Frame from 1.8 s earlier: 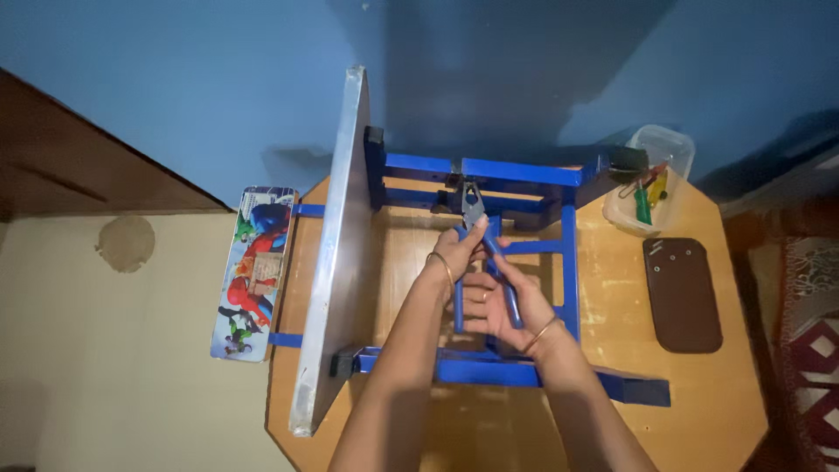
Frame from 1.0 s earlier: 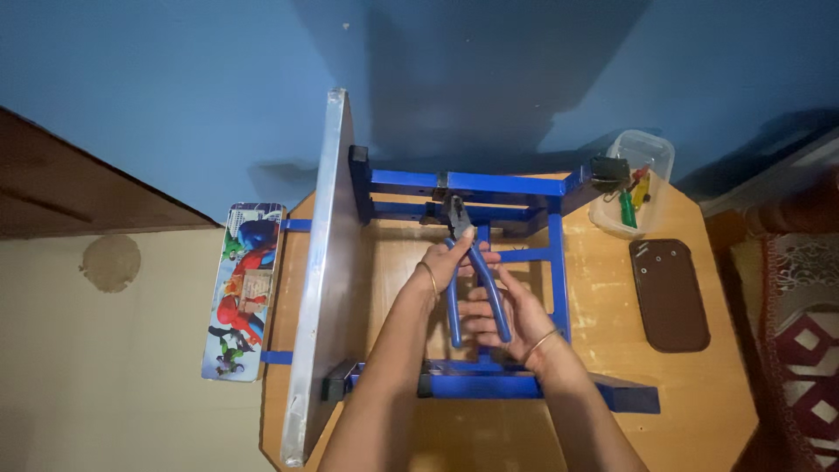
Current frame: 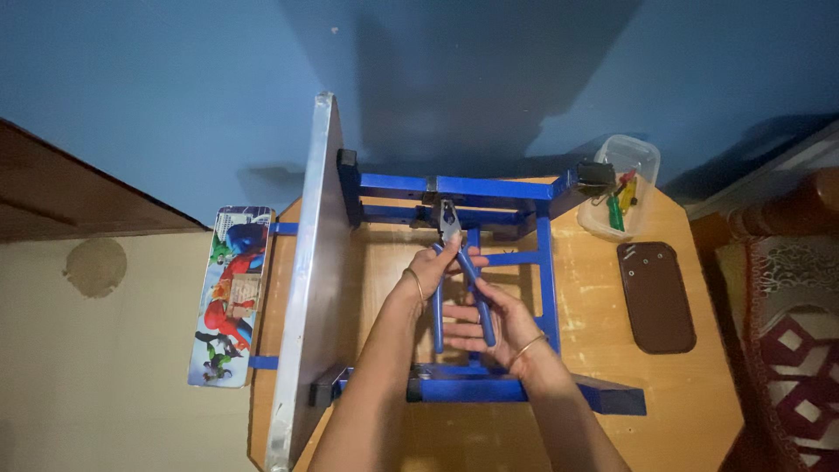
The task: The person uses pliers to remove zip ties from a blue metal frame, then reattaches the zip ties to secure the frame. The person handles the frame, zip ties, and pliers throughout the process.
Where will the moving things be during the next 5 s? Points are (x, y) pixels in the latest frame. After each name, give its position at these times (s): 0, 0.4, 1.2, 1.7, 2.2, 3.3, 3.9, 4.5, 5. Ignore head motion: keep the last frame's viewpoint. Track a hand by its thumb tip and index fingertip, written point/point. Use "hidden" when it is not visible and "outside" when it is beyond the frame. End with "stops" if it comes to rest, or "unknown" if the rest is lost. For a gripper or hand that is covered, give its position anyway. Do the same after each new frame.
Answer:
blue-handled pliers: (454, 257) (454, 258) (515, 269) (585, 264) (646, 268) (598, 294) stops
left hand: (454, 234)/(474, 252) (445, 224)/(469, 252) (488, 284)/(482, 269) (505, 304)/(489, 267) (641, 282)/(624, 242) (625, 286)/(588, 281) (633, 282)/(588, 280) (619, 232)/(593, 223) (480, 236)/(474, 222)
right hand: (486, 278)/(465, 294) (458, 293)/(435, 290) (511, 332)/(519, 278) (583, 315)/(599, 269) (662, 300)/(665, 277) (609, 318)/(609, 312) (595, 314)/(599, 306) (609, 245)/(605, 243) (508, 236)/(496, 231)

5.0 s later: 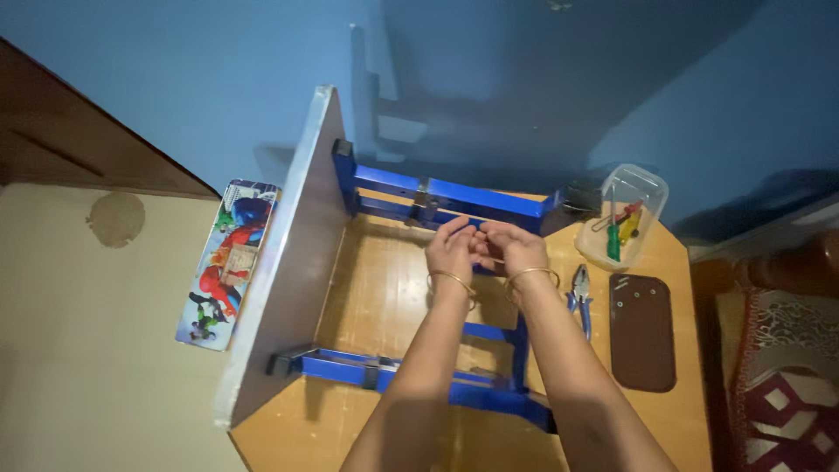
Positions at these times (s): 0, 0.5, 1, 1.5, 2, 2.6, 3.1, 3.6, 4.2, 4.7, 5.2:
left hand: (468, 231)/(466, 218) (431, 230)/(428, 207) (420, 256)/(419, 233) (415, 260)/(416, 240) (410, 256)/(414, 238) (411, 257)/(415, 237) (412, 254)/(415, 237) (413, 255)/(415, 237) (447, 202)/(439, 148) (447, 209)/(431, 176) (440, 208)/(427, 175)
right hand: (494, 233)/(484, 227) (460, 208)/(445, 213) (444, 205)/(448, 210) (449, 207)/(434, 212) (451, 206)/(434, 210) (449, 206)/(435, 211) (446, 210)/(443, 213) (456, 227)/(451, 224) (463, 160)/(462, 160) (458, 170)/(454, 171) (499, 177)/(490, 166)

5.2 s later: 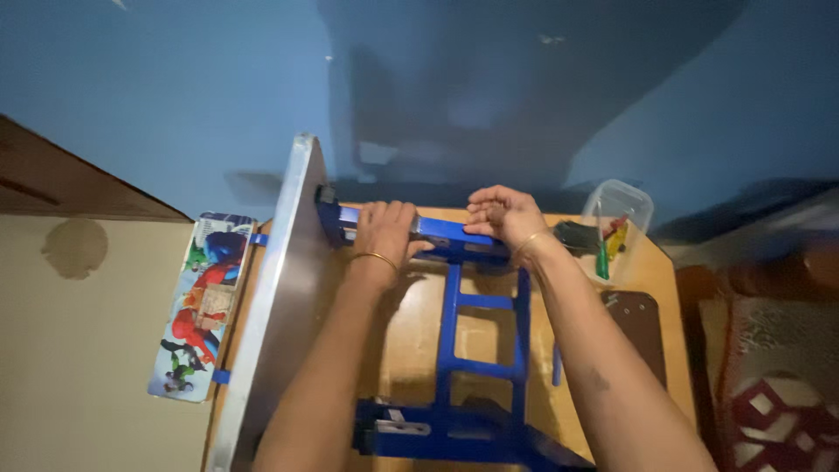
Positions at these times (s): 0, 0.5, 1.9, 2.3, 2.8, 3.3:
blue-handled pliers: (557, 357) (557, 357) (557, 357) (577, 323) (609, 327) (574, 287)
left hand: (426, 247)/(410, 216) (536, 276)/(536, 262) (604, 342)/(600, 331) (588, 365)/(551, 322) (633, 349)/(596, 334) (572, 315)/(551, 277)
right hand: (483, 211)/(472, 201) (570, 266)/(548, 251) (602, 333)/(601, 330) (604, 336)/(605, 332) (607, 339)/(584, 333) (564, 316)/(549, 284)

